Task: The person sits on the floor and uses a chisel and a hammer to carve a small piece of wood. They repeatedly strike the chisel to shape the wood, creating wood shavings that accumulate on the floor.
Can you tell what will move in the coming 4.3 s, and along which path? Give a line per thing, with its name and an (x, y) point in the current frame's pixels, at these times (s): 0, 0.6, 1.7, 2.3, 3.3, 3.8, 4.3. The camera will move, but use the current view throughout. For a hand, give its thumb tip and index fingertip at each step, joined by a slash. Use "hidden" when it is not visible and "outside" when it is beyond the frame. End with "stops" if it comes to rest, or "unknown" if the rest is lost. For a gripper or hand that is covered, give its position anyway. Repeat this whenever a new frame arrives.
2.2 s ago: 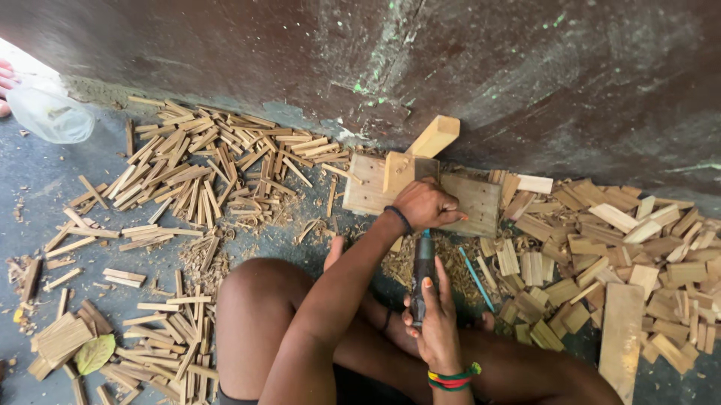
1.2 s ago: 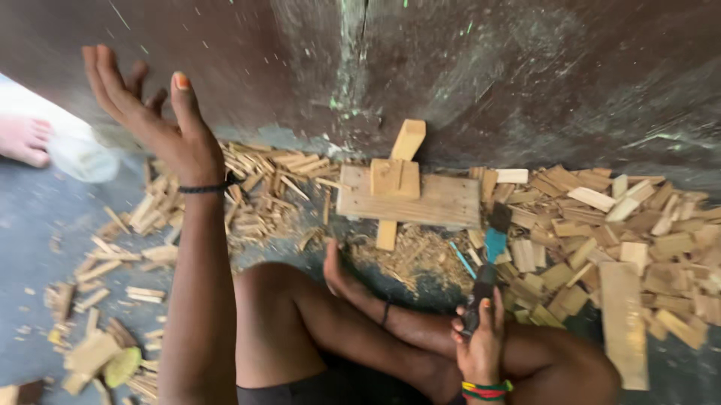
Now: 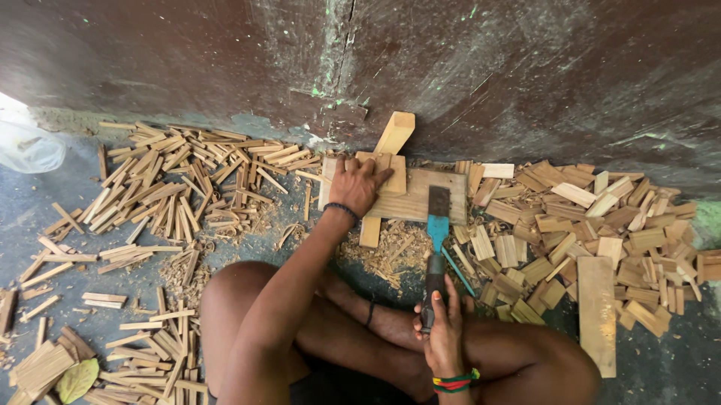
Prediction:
chisel with teal neck and dark handle: (436, 258) (437, 260) (451, 260) (413, 274) (396, 263) (405, 270) (407, 261)
left hand: (374, 184)/(391, 169) (388, 205)/(384, 148) (269, 150)/(252, 102) (450, 262)/(432, 253) (439, 251)/(418, 249) (444, 240)/(431, 241) (441, 240)/(432, 240)
right hand: (437, 293)/(445, 275) (437, 296)/(448, 276) (455, 306)/(462, 280) (425, 314)/(429, 289) (394, 305)/(410, 280) (411, 304)/(421, 278) (404, 302)/(419, 278)

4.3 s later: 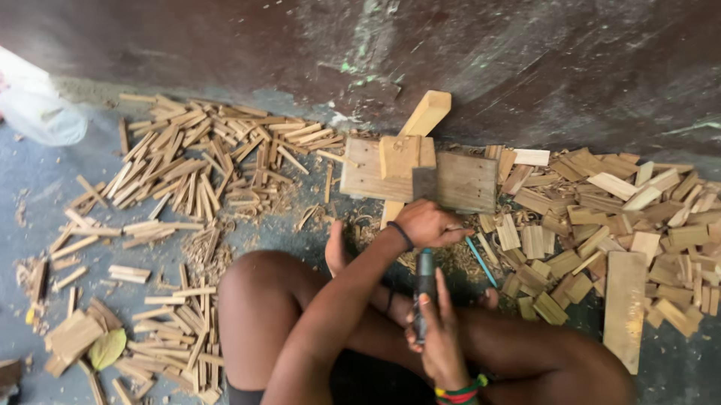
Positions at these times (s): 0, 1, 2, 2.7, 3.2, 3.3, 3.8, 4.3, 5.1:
chisel with teal neck and dark handle: (425, 256) (428, 253) (451, 249) (391, 256) (435, 251) (436, 247) (408, 243) (425, 222) (469, 266)
left hand: (462, 236)/(450, 235) (465, 230)/(459, 225) (475, 221)/(467, 220) (436, 241)/(417, 237) (465, 229)/(449, 227) (466, 224)/(450, 224) (441, 226)/(442, 223) (443, 186)/(438, 177) (398, 189)/(388, 149)
right hand: (423, 300)/(437, 274) (430, 294)/(442, 268) (464, 284)/(466, 257) (386, 290)/(396, 272) (439, 291)/(449, 265) (446, 287)/(453, 261) (411, 278)/(414, 258) (434, 262)/(424, 247) (469, 311)/(473, 286)

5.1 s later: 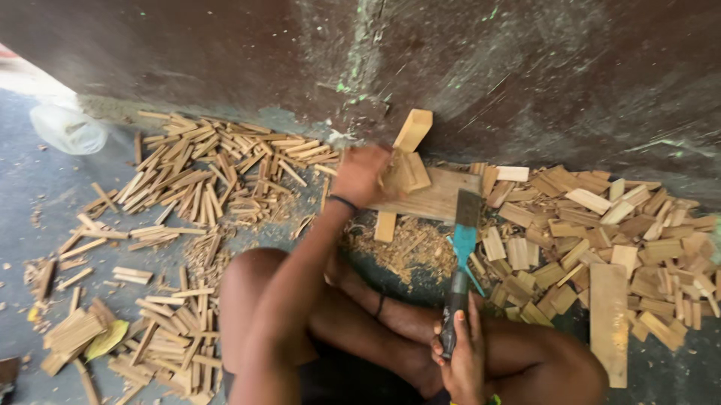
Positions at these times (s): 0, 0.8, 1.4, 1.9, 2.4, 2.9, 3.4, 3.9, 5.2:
chisel with teal neck and dark handle: (461, 272) (461, 279) (461, 278) (458, 282) (429, 275) (418, 270) (414, 268) (408, 262) (424, 267)
left hand: (396, 199)/(387, 162) (399, 196)/(395, 155) (103, 116)/(48, 100) (182, 125)/(186, 110) (461, 269)/(447, 257) (452, 258)/(440, 254) (447, 254)/(436, 252) (443, 249)/(432, 246) (456, 254)/(442, 246)
right hand: (460, 315)/(466, 293) (458, 314)/(465, 294) (459, 316)/(465, 297) (456, 319)/(462, 296) (435, 312)/(439, 288) (421, 309)/(429, 286) (418, 307)/(426, 284) (407, 302)/(419, 279) (428, 304)/(436, 280)

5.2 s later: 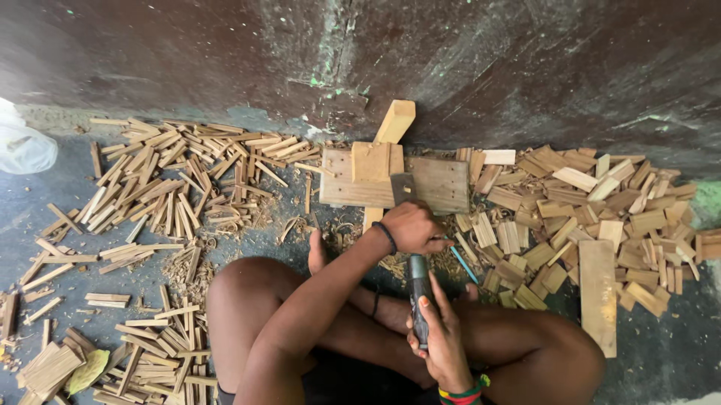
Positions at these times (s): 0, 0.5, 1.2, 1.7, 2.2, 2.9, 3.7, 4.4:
chisel with teal neck and dark handle: (416, 261) (407, 259) (397, 237) (402, 253) (406, 222) (487, 245) (461, 267) (442, 273)
left hand: (448, 245)/(433, 238) (436, 238)/(420, 239) (432, 223)/(417, 221) (436, 230)/(424, 220) (433, 208)/(426, 206) (73, 153)/(8, 113) (76, 41)/outside (85, 30)/(17, 35)
right hand: (423, 300)/(429, 274) (413, 298)/(419, 272) (395, 275)/(408, 252) (402, 287)/(412, 263) (395, 261)/(406, 237) (476, 283)/(486, 262) (452, 305)/(462, 282) (438, 312)/(449, 287)

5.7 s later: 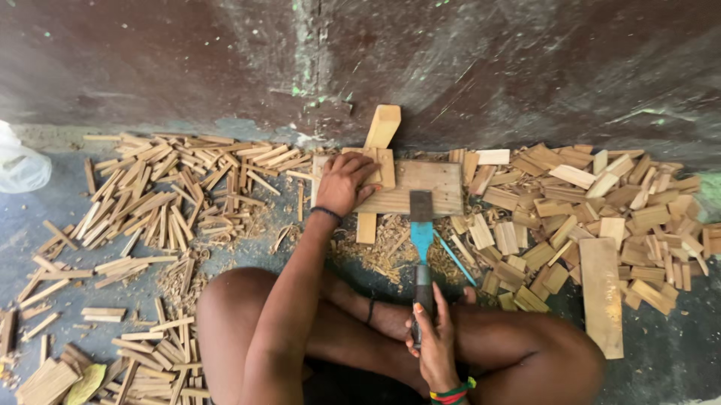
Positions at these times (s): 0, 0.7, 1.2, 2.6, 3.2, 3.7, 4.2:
chisel with teal neck and dark handle: (422, 267) (421, 253) (393, 254) (423, 239) (428, 256) stops
left hand: (376, 187)/(377, 164) (387, 194)/(370, 145) (437, 244)/(436, 210) (397, 204)/(388, 196) (372, 187)/(369, 170) (372, 184)/(368, 164) (375, 184)/(375, 168)
right hand: (417, 306)/(430, 284) (415, 297)/(431, 272) (400, 290)/(407, 266) (425, 274)/(429, 253) (427, 290)/(435, 271) stops

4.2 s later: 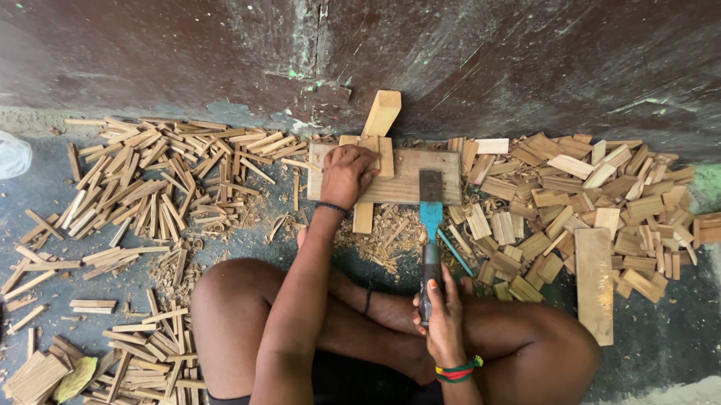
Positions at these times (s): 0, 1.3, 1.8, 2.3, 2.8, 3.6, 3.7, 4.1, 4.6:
chisel with teal neck and dark handle: (431, 246) (408, 254) (409, 256) (394, 257) (416, 247) (393, 227) (390, 221) (385, 212) (398, 223)
small wood strip: (385, 156) (364, 141) (364, 141) (364, 141) (364, 141) (364, 141) (364, 141) hidden hidden
left hand: (378, 171)/(378, 155) (439, 231)/(427, 226) (438, 227)/(425, 227) (430, 231)/(409, 233) (443, 217)/(431, 218) (426, 204)/(407, 205) (426, 198)/(408, 199) (421, 191)/(415, 192) (432, 202)/(419, 196)
right hand: (431, 281)/(439, 262) (420, 291)/(421, 268) (423, 291)/(420, 268) (402, 295)/(405, 273) (428, 284)/(430, 261) (394, 264)/(402, 243) (391, 259)/(401, 238) (382, 245)/(392, 228) (407, 256)/(407, 237)

